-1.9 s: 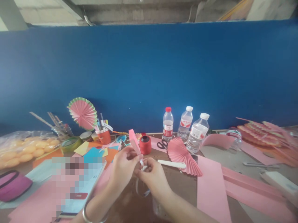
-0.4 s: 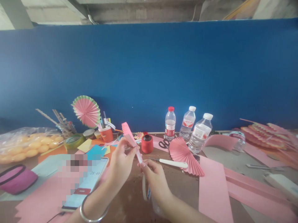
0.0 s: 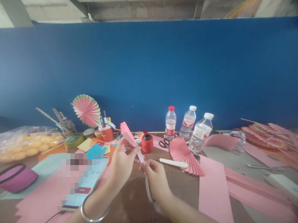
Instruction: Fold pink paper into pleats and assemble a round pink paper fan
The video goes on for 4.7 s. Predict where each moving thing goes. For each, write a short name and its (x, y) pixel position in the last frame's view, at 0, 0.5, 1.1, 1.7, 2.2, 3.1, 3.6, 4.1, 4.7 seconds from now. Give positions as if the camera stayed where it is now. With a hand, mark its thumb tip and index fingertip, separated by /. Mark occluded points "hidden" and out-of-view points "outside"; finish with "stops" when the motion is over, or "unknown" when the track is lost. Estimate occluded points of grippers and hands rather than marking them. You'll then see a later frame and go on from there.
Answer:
pleated pink paper strip: (133, 142) (140, 140) (135, 137) (136, 136) (148, 143) (135, 135) (120, 189) (137, 188) (134, 181)
white tape roll: (149, 189) (148, 183) (151, 192) (149, 187) (144, 202) (147, 177) (154, 175) (156, 167) (150, 166)
white utility knife: (174, 163) (174, 163) (174, 163) (174, 163) (174, 163) (174, 163) (174, 163) (174, 163) (167, 162)
left hand: (139, 146)/(135, 145) (144, 152)/(144, 158) (139, 146)/(140, 150) (140, 145)/(140, 148) (148, 154)/(146, 158) (139, 145)/(138, 148) (138, 163)/(140, 165) (150, 164)/(147, 165) (142, 158)/(145, 150)
right hand: (144, 164)/(142, 172) (145, 159)/(145, 165) (142, 164)/(139, 171) (139, 166)/(139, 166) (150, 155)/(150, 159) (146, 161)/(144, 159) (150, 161)/(147, 163) (158, 158)/(151, 146) (175, 168)/(171, 166)

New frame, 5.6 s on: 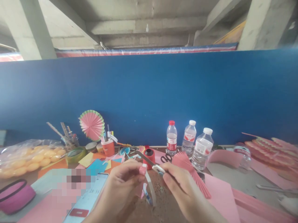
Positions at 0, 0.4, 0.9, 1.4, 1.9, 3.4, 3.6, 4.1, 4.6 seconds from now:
pleated pink paper strip: (143, 180) (143, 183) (142, 190) (141, 196) (139, 201) (138, 207) (138, 209) (140, 207) (137, 207)
white tape roll: (149, 193) (148, 194) (148, 198) (147, 203) (145, 204) (148, 197) (147, 199) (145, 200) (148, 189)
white utility knife: (159, 170) (157, 173) (158, 174) (158, 175) (157, 176) (157, 178) stops
left hand: (146, 175)/(144, 174) (144, 180)/(143, 178) (143, 182)/(143, 177) (143, 183)/(142, 177) (144, 184)/(143, 180) (145, 196)/(147, 170) (148, 195)/(149, 167) (146, 194)/(141, 172) (144, 197)/(148, 172)
right hand: (165, 173)/(159, 180) (161, 177)/(156, 183) (162, 177)/(156, 182) (161, 177)/(155, 182) (161, 178)/(155, 184) (162, 183)/(154, 181) stops

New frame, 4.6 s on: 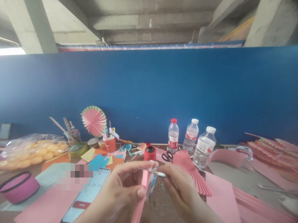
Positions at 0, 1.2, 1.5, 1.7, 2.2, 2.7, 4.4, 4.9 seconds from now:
pleated pink paper strip: (140, 201) (143, 201) (141, 201) (142, 202) (142, 201) (149, 203) (145, 209) (134, 192)
white tape roll: (152, 185) (152, 194) (151, 198) (150, 198) (152, 201) (156, 198) (154, 182) (163, 173)
white utility knife: (161, 174) (160, 179) (161, 179) (161, 179) (160, 180) (158, 182) hidden (173, 210)
left hand: (148, 192)/(151, 167) (150, 201)/(151, 167) (144, 204)/(147, 167) (146, 207)/(147, 168) (147, 210)/(149, 169) (150, 220)/(153, 168) (154, 184)/(154, 157) (138, 158)/(134, 144)
right hand: (165, 180)/(156, 175) (166, 185)/(156, 175) (166, 185)/(156, 175) (166, 185)/(156, 174) (167, 186)/(155, 173) (166, 187)/(157, 175) (152, 171)/(153, 163) (161, 162)/(161, 160)

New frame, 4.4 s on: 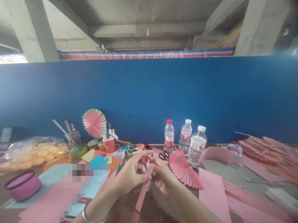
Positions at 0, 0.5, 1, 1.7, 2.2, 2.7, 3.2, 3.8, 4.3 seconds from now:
pleated pink paper strip: (142, 197) (132, 182) (148, 177) (177, 163) (156, 160) (155, 167) (156, 167) (155, 172) (155, 174)
white tape roll: (150, 176) (158, 170) (165, 176) stops
left hand: (149, 176)/(150, 153) (136, 153)/(132, 141) (147, 165)/(144, 165) (150, 155)/(148, 151) (154, 161)/(155, 159) (153, 157)/(153, 157) (153, 162)/(156, 163) (152, 164)/(155, 167) (154, 164)/(155, 168)
right hand: (149, 165)/(150, 159) (157, 158)/(156, 156) unknown

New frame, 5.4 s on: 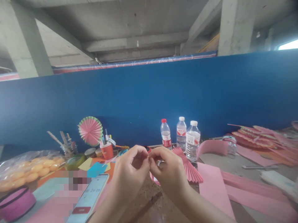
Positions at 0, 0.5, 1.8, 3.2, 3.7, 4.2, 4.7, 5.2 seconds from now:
pleated pink paper strip: (152, 170) (153, 166) (117, 139) (150, 152) (150, 155) (150, 154) (150, 150) (150, 151)
left hand: (146, 160)/(148, 160) (143, 156)/(144, 157) (88, 139)/(82, 139) (148, 154)/(142, 148) (148, 156)/(145, 151) (148, 156)/(145, 151) (147, 150)/(144, 148) (146, 151)/(147, 152)
right hand: (153, 159)/(149, 161) (155, 153)/(154, 156) unknown

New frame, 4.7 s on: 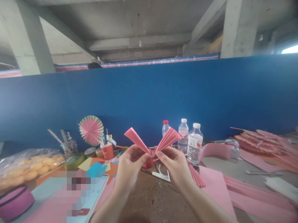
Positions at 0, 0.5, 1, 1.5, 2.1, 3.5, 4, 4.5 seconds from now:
pleated pink paper strip: (153, 153) (153, 154) (153, 154) (157, 159) (154, 161) (152, 164) (156, 164) (159, 163)
left hand: (150, 153)/(147, 151) (149, 154)/(150, 154) (152, 156)/(152, 151) (157, 167)/(159, 156) (149, 152)/(151, 150) (143, 155)/(142, 147) (147, 157)/(148, 150) (152, 161)/(153, 147)
right hand: (157, 151)/(155, 154) (157, 153)/(156, 156) (156, 155)/(154, 155) (162, 150)/(160, 147) (163, 148)/(162, 148) (161, 155)/(160, 155) (160, 157)/(159, 158) (160, 157)/(157, 158)

